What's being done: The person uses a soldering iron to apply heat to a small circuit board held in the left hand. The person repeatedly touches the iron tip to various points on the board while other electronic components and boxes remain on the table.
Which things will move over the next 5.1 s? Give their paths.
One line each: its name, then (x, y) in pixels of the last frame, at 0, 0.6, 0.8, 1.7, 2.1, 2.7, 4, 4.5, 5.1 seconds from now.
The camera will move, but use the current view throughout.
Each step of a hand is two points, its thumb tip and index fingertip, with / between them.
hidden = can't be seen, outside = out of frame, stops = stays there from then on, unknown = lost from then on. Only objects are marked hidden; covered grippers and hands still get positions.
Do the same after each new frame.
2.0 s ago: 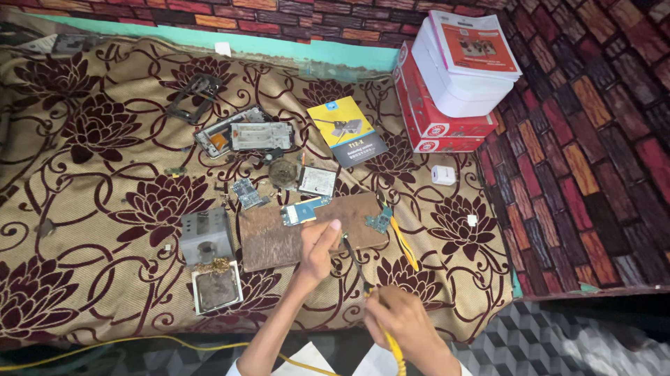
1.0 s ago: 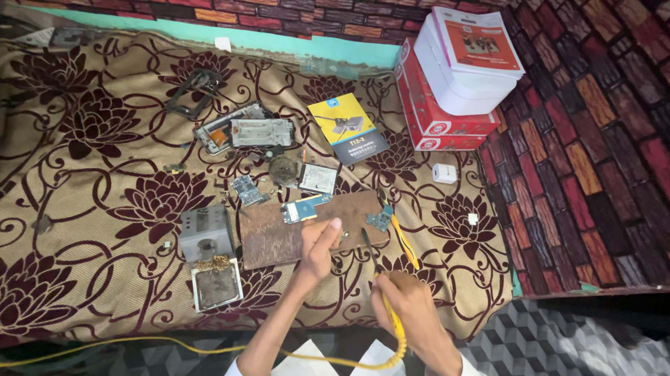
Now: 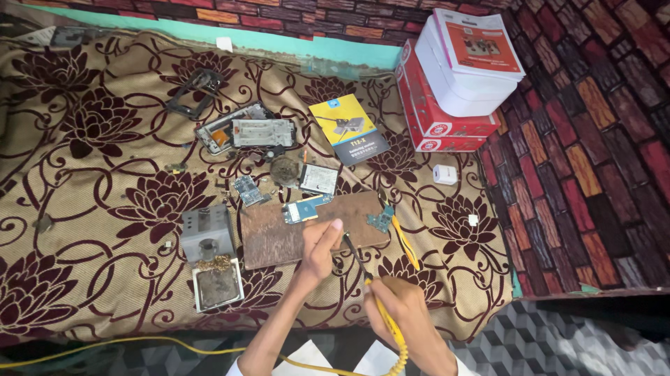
yellow soldering iron: (372, 285) (382, 256) (382, 253) (387, 267) stops
right hand: (371, 300)/(376, 294) (382, 261)/(387, 244) (380, 256)/(383, 235) (385, 271)/(400, 279) (382, 274)/(396, 280) stops

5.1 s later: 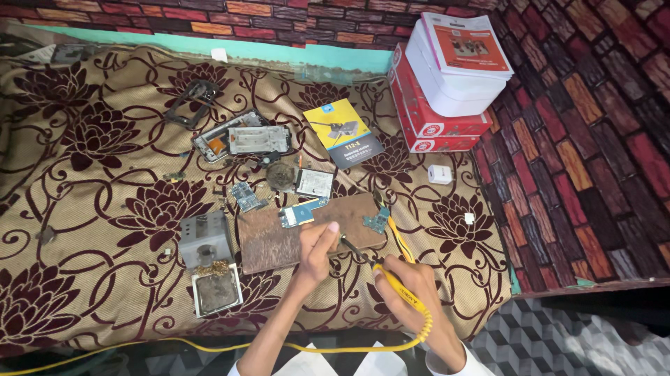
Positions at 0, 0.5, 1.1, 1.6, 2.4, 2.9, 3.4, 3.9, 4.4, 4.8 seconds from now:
yellow soldering iron: (381, 270) (381, 270) (380, 269) (368, 284) (368, 287) (366, 287) (367, 286) (367, 285) (385, 266) (384, 265)
right hand: (377, 275)/(392, 282) (377, 278)/(389, 279) (377, 276)/(389, 280) (365, 294)/(372, 293) (364, 295)/(373, 293) (362, 296)/(368, 293) (362, 295)/(370, 292) (366, 300)/(369, 294) (381, 266)/(397, 276) (380, 267)/(395, 275)

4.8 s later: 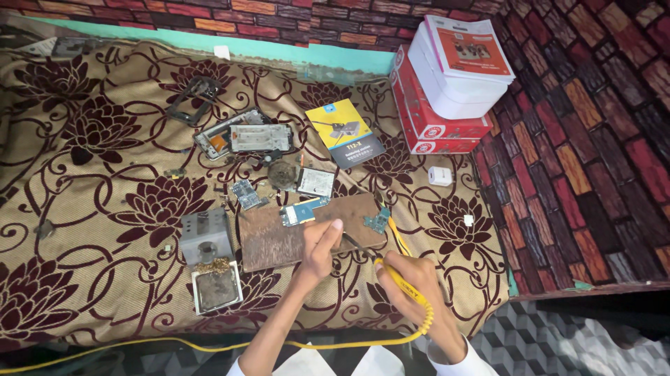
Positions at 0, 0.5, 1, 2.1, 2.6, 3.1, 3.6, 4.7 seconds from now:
yellow soldering iron: (383, 265) (383, 257) (394, 234) (391, 234) (388, 242) (386, 247) (385, 248) (385, 262)
right hand: (379, 267)/(394, 275) (380, 262)/(386, 262) (391, 241)/(395, 239) (384, 229)/(389, 236) (380, 237)/(388, 247) (378, 242)/(386, 248) (376, 243)/(386, 250) (381, 259)/(392, 269)

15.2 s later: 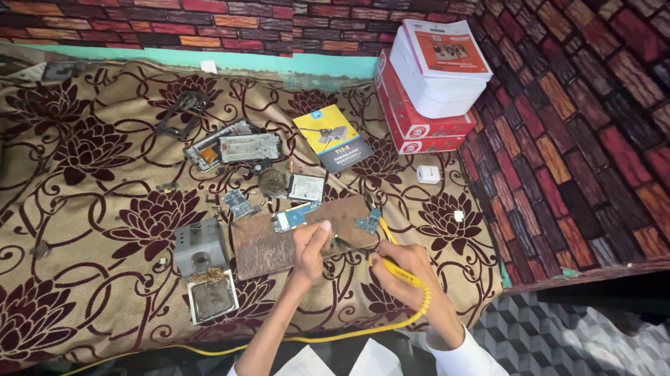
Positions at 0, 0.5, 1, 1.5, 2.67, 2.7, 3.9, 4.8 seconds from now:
right hand: (373, 259)/(382, 265) (370, 256)/(382, 262) (370, 257)/(380, 261) (367, 261)/(377, 263) (366, 262)/(378, 269) (366, 262)/(377, 269) (360, 253)/(366, 248) (369, 252)/(373, 237)

